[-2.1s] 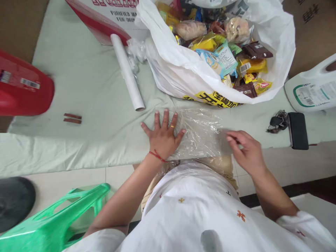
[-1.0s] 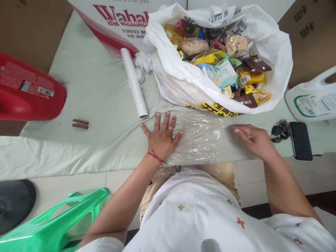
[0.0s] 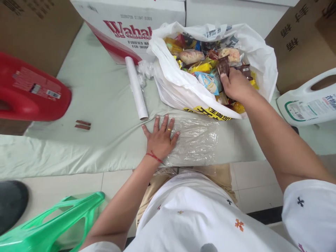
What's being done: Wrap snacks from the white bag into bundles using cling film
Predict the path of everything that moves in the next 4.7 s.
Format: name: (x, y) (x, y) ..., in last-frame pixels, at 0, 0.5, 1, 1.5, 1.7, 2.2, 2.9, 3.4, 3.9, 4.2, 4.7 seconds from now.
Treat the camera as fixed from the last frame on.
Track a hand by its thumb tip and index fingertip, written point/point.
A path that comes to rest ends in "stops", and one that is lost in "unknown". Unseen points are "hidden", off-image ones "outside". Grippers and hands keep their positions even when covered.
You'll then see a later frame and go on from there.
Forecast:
mint green snack packet: (217, 80) (216, 81) (208, 116) (178, 137) (181, 136) (181, 139) (178, 137) stops
dark brown snack packet: (224, 67) (223, 72) (247, 101) (190, 126) (196, 124) (202, 138) (203, 133) (184, 138) (182, 138) (182, 136) (185, 136)
left hand: (178, 132)/(174, 119) (177, 132)/(174, 119) (173, 129)/(173, 118) (169, 127)/(173, 118) (169, 127)/(173, 119) (169, 127)/(172, 119) (173, 129)/(173, 119) (175, 130)/(173, 119) (177, 132)/(173, 119) (179, 133)/(173, 119) unknown
right hand: (222, 73)/(227, 75) (219, 83)/(222, 83) (234, 116)/(235, 111) (188, 133)/(189, 132) (191, 129)/(192, 128) (196, 141)/(203, 143) (199, 137)/(205, 127) (185, 135)/(182, 132) (183, 144)/(180, 135) (183, 142)/(180, 134) (224, 103)/(222, 93)

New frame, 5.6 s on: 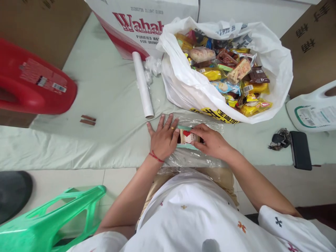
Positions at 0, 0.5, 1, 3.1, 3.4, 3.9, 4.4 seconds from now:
small cream and red snack packet: (188, 137) (185, 138) (184, 138) (315, 147) stops
small yellow snack packet: (259, 105) (259, 105) (259, 105) (259, 101) (257, 100) (286, 117) (322, 138)
left hand: (177, 129)/(179, 119) (183, 133)/(179, 120) stops
right hand: (193, 142)/(187, 132) (190, 144)/(187, 134) (190, 144)/(186, 133) (253, 98)/(260, 98) (258, 103)/(259, 95) unknown

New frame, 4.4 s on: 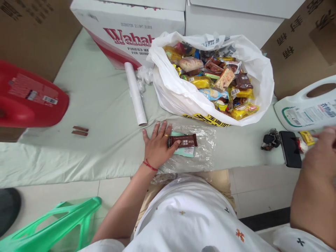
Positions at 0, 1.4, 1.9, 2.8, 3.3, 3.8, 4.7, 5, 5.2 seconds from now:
red and green snack stick packet: (212, 76) (211, 74) (191, 129) (179, 147) (174, 147) stops
long silver-white snack packet: hidden hidden (198, 74) (198, 74) (198, 74) (248, 52) (174, 135) (175, 140) (177, 142)
right hand: (325, 126)/(317, 122) (218, 73)/(217, 72) (199, 128)/(196, 131) (181, 152)/(176, 150) (212, 78)/(224, 77) (249, 68)/(252, 65) (185, 136)/(178, 132) (185, 141)/(177, 137) (184, 141)/(176, 138)

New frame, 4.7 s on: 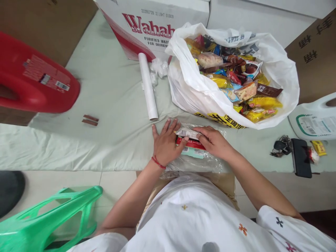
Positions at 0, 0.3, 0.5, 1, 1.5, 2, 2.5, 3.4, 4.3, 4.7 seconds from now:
clear cling film sheet: (195, 148) (195, 148) (195, 148) (195, 149) (193, 151) (188, 152) (188, 153) (186, 154) stops
long silver-white snack packet: (189, 133) (189, 138) (191, 140) (184, 142) stops
left hand: (186, 137)/(183, 125) (185, 136)/(179, 119) (190, 144)/(191, 131) (188, 145)/(193, 143) (188, 144)/(192, 141) (180, 142)/(182, 131) (173, 133)/(173, 117) (171, 137)/(171, 127) (164, 154)/(158, 161) (158, 158)/(149, 161)
right hand: (198, 135)/(190, 130) (197, 140)/(189, 135) (196, 140)/(187, 136) (196, 128)/(194, 122) (197, 134)/(194, 137) (191, 146)/(187, 145) (193, 146)/(188, 145) (194, 146)/(189, 143) (195, 147)/(185, 142) (195, 147)/(184, 143)

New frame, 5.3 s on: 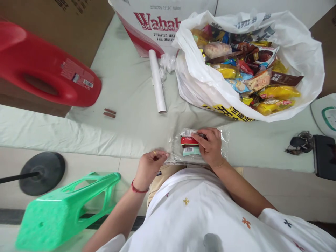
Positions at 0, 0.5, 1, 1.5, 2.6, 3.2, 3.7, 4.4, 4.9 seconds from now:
left hand: (170, 154)/(166, 158) (160, 154)/(161, 156) (172, 155)/(172, 153) (191, 150)/(192, 147) (182, 161)/(184, 158) (176, 147)/(177, 149) (174, 130)/(174, 134) (160, 116)/(162, 125) (182, 140)/(177, 139)

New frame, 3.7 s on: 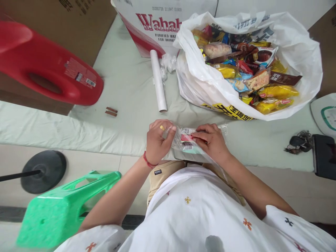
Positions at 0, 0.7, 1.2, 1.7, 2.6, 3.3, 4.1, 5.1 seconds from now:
clear cling film sheet: (191, 145) (191, 144) (191, 145) (193, 145) (190, 142) (195, 147) (199, 149) (204, 147)
left hand: (175, 127)/(175, 132) (161, 114)/(163, 123) (182, 138)/(177, 137) (189, 139)/(176, 139) (161, 129)/(162, 127) (190, 135)/(196, 131) unknown
right hand: (194, 137)/(190, 135) (194, 137)/(190, 135) (195, 137)/(190, 135) (195, 138)/(190, 135) (194, 138)/(189, 136) (194, 138)/(190, 136) (203, 137)/(200, 137) (224, 136)/(219, 128)

